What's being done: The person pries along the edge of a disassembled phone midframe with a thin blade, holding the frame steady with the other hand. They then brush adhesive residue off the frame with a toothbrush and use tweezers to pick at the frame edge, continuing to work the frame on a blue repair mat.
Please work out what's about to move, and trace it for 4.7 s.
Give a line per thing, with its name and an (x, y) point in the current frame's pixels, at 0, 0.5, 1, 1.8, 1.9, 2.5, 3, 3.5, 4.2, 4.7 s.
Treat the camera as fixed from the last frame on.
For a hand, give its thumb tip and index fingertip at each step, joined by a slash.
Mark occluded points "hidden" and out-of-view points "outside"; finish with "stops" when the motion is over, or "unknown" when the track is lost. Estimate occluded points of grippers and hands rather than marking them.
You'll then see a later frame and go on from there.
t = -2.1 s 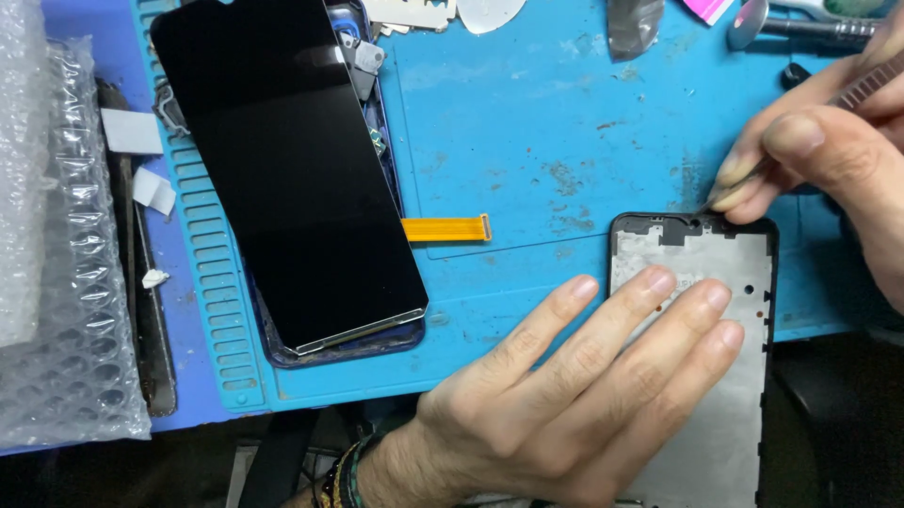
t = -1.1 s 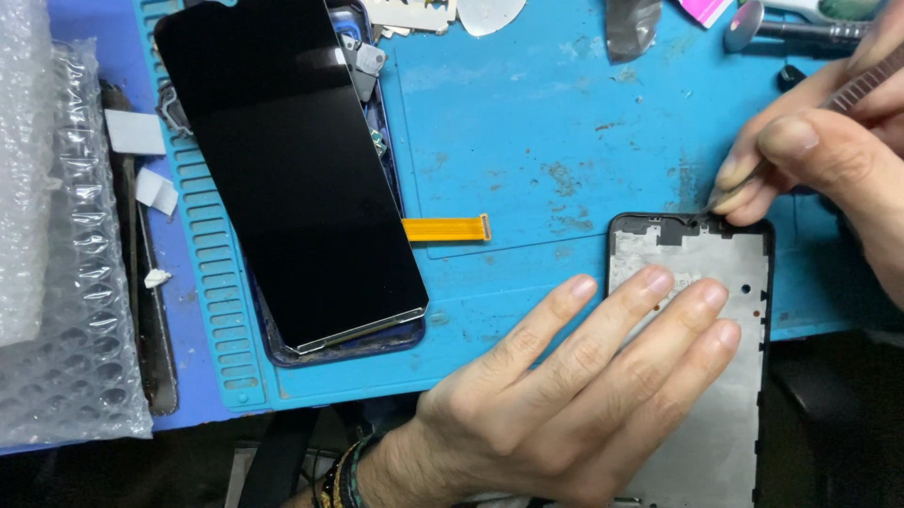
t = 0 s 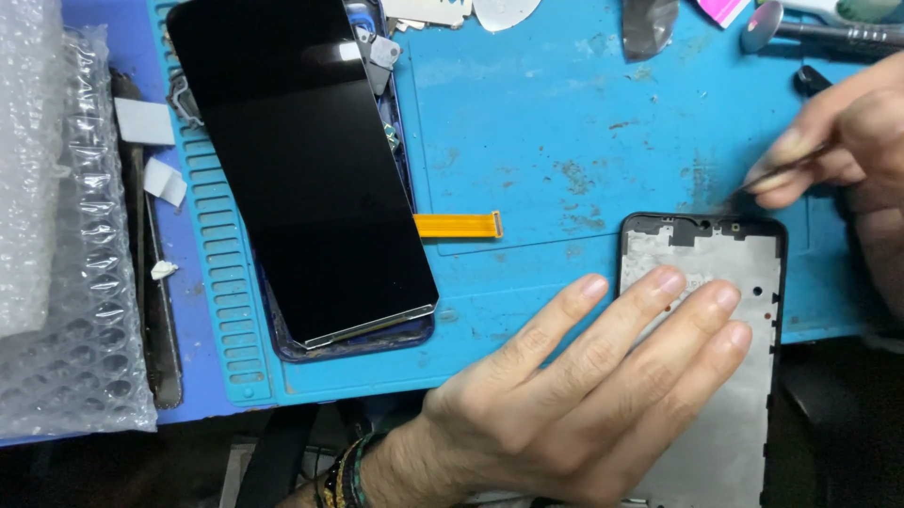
phone midframe with silver plate and black rim: (701, 371) (691, 372) (688, 381) (685, 381) (684, 382) (681, 379) (679, 381) (675, 380) (681, 387) (681, 403)
thin metal scalpel blade: (811, 159) (867, 196) (809, 276) (787, 293) (787, 297) (744, 279) (723, 271) (723, 268) (723, 287) (789, 341)
left hand: (708, 349)/(742, 328) (693, 351)/(727, 326) (689, 364)/(727, 330) (686, 365)/(721, 335) (687, 366)/(722, 335) (680, 382)/(713, 348) (681, 373)/(704, 352) (679, 378)/(705, 346) (676, 379)/(703, 348) (742, 480)/(756, 469)
right hand: (851, 98)/(798, 131) (869, 200)/(858, 170) (811, 300)/(835, 276) (790, 317)/(801, 308) (788, 311)/(778, 289) (737, 303)/(761, 301) (739, 297)/(734, 298) (732, 285)/(737, 297) (724, 319)/(736, 317) (739, 343)/(731, 339)

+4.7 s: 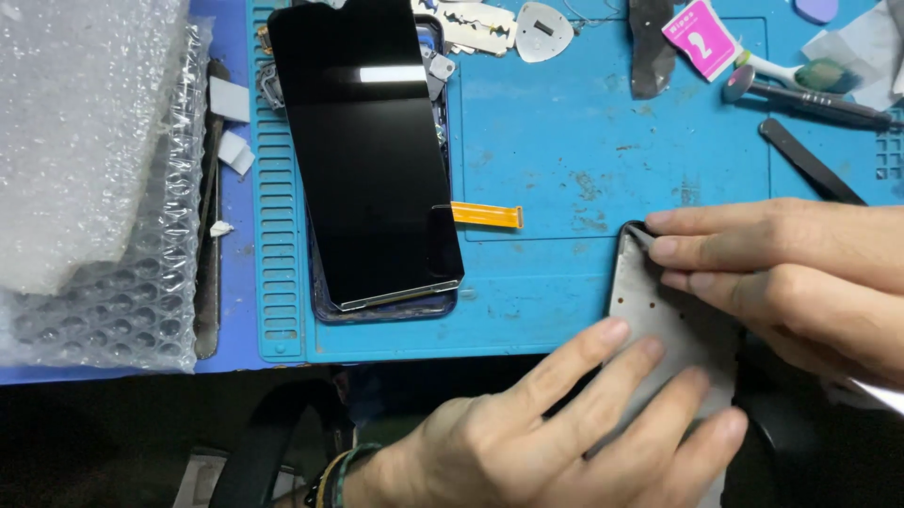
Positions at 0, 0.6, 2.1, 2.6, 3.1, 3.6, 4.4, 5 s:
phone midframe with silver plate and black rim: (667, 361) (625, 360) (629, 336) stops
thin metal scalpel blade: (749, 319) (795, 338) (814, 373) (809, 365) (805, 370) (816, 388) (793, 373) (804, 369)
left hand: (714, 426)/(724, 402) (635, 444)/(665, 431) (640, 354)/(664, 346) (642, 350)/(664, 345) (629, 359)/(659, 357) (629, 357)/(659, 345) (632, 352)/(660, 343) (637, 354)/(659, 340)
right hand: (711, 322)/(705, 319) (721, 321)/(722, 330) (843, 374)/(782, 335) (841, 360)/(781, 329) (836, 375)/(778, 337) (842, 394)/(794, 347) (821, 379)/(765, 335) (825, 369)/(774, 332)

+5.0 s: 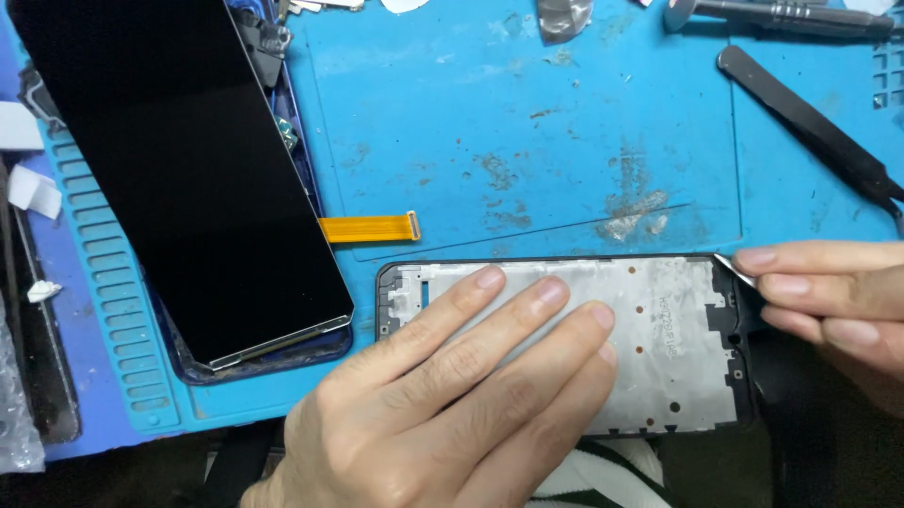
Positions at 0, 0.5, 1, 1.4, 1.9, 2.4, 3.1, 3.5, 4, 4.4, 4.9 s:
thin metal scalpel blade: (807, 315) (827, 311) (796, 315) (804, 315) (791, 315) (778, 315) (778, 309) (777, 310) (795, 309) (810, 308) (831, 307)
right hand: (831, 314)/(774, 273) (862, 308)/(811, 275) (829, 316)/(764, 281) (826, 320)/(767, 273) (816, 308)/(754, 273) (823, 315)/(754, 285) (827, 310)/(760, 284) (809, 310)/(745, 280) unknown

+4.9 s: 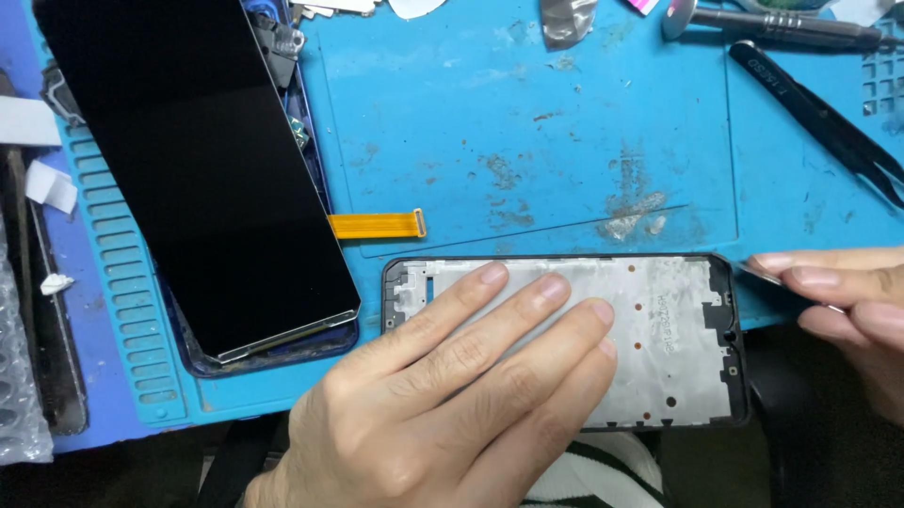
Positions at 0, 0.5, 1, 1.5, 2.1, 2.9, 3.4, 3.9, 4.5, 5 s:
phone midframe with silver plate and black rim: (564, 340) (565, 341) (558, 343) (557, 344) (556, 347) (555, 349) stops
thin metal scalpel blade: (825, 305) (793, 309) (766, 304) (786, 302) (766, 302) (781, 303) (741, 302) (753, 302) (763, 285) (733, 290)
left hand: (584, 367)/(605, 353) (580, 369)/(608, 355) (577, 368)/(602, 357) (573, 381)/(600, 363) (572, 400)/(598, 363) (567, 404)/(587, 372) (563, 412)/(598, 368) (557, 419)/(592, 373) (561, 418)/(597, 367) (555, 412)/(591, 368)
right hand: (829, 330)/(850, 303) (780, 336)/(822, 320) (750, 309)/(766, 291) (764, 325)/(813, 320) (755, 325)/(785, 309) (764, 311)/(782, 289) (733, 304)/(726, 287) (738, 311)/(763, 311) (756, 293)/(766, 303) (721, 318)/(744, 304)

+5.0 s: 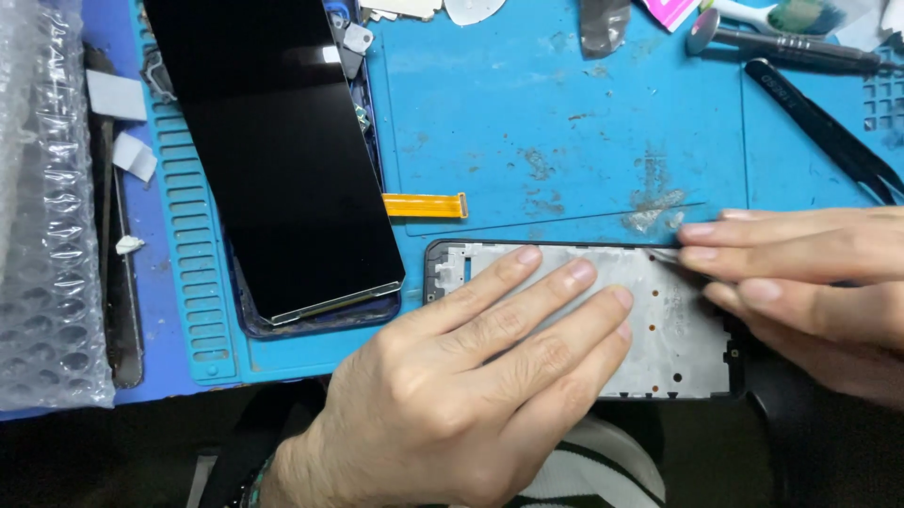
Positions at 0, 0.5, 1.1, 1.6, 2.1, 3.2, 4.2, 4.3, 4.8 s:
phone midframe with silver plate and black rim: (583, 320) (587, 319) (596, 327) (596, 326) (591, 328) (577, 322) (570, 322) (570, 326) (563, 322)
thin metal scalpel blade: (734, 285) (793, 281) (813, 297) (777, 281) (767, 280) (730, 276) (701, 269) (750, 268) (684, 249)
left hand: (588, 369)/(618, 330) (596, 360)/(624, 325) (599, 381)/(629, 341) (599, 371)/(630, 333) (599, 371)/(618, 336) (585, 368)/(610, 330) (576, 377)/(604, 335) (578, 385)/(602, 345) (569, 383)/(575, 361)
right hand: (724, 313)/(746, 295) (783, 288)/(779, 252) (782, 303)/(795, 283) (751, 293)/(781, 290) (752, 290)/(759, 291) (716, 303)/(732, 283) (691, 298)/(703, 277) (741, 292)/(758, 269) (687, 281)/(660, 257)

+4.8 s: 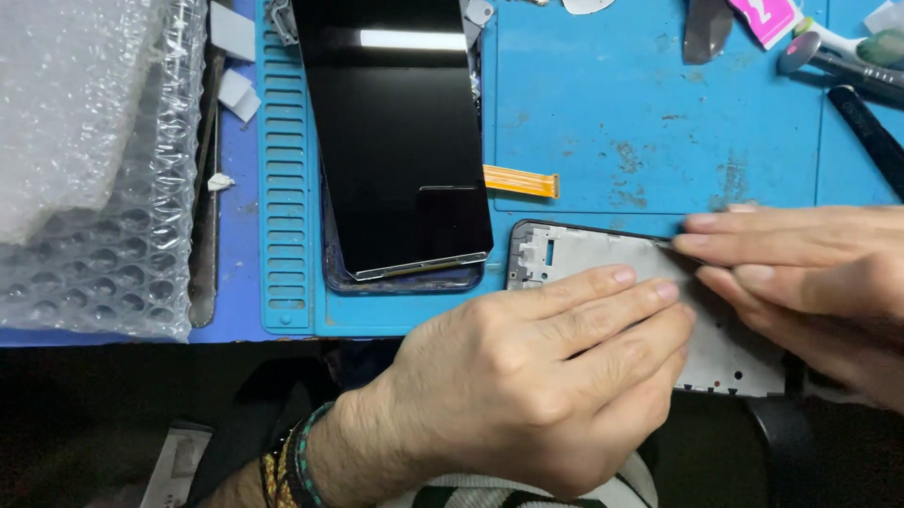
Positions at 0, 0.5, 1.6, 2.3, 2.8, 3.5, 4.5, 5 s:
thin metal scalpel blade: (732, 270) (719, 272) (812, 305) (849, 305) (773, 301) (809, 296) (780, 299) (794, 301)
left hand: (657, 367)/(660, 348) (648, 361)/(654, 338) (670, 361)/(670, 345) (662, 354)/(678, 337) (662, 352)/(671, 330) (659, 358)/(668, 337) (659, 353)/(669, 328) (665, 357)/(675, 332)
right hand: (730, 300)/(707, 274) (713, 309)/(735, 279) (786, 322)/(833, 306) (811, 322)/(860, 294) (753, 324)/(779, 308) (777, 325)/(815, 299) (750, 319)/(797, 310) (767, 321)/(807, 305)

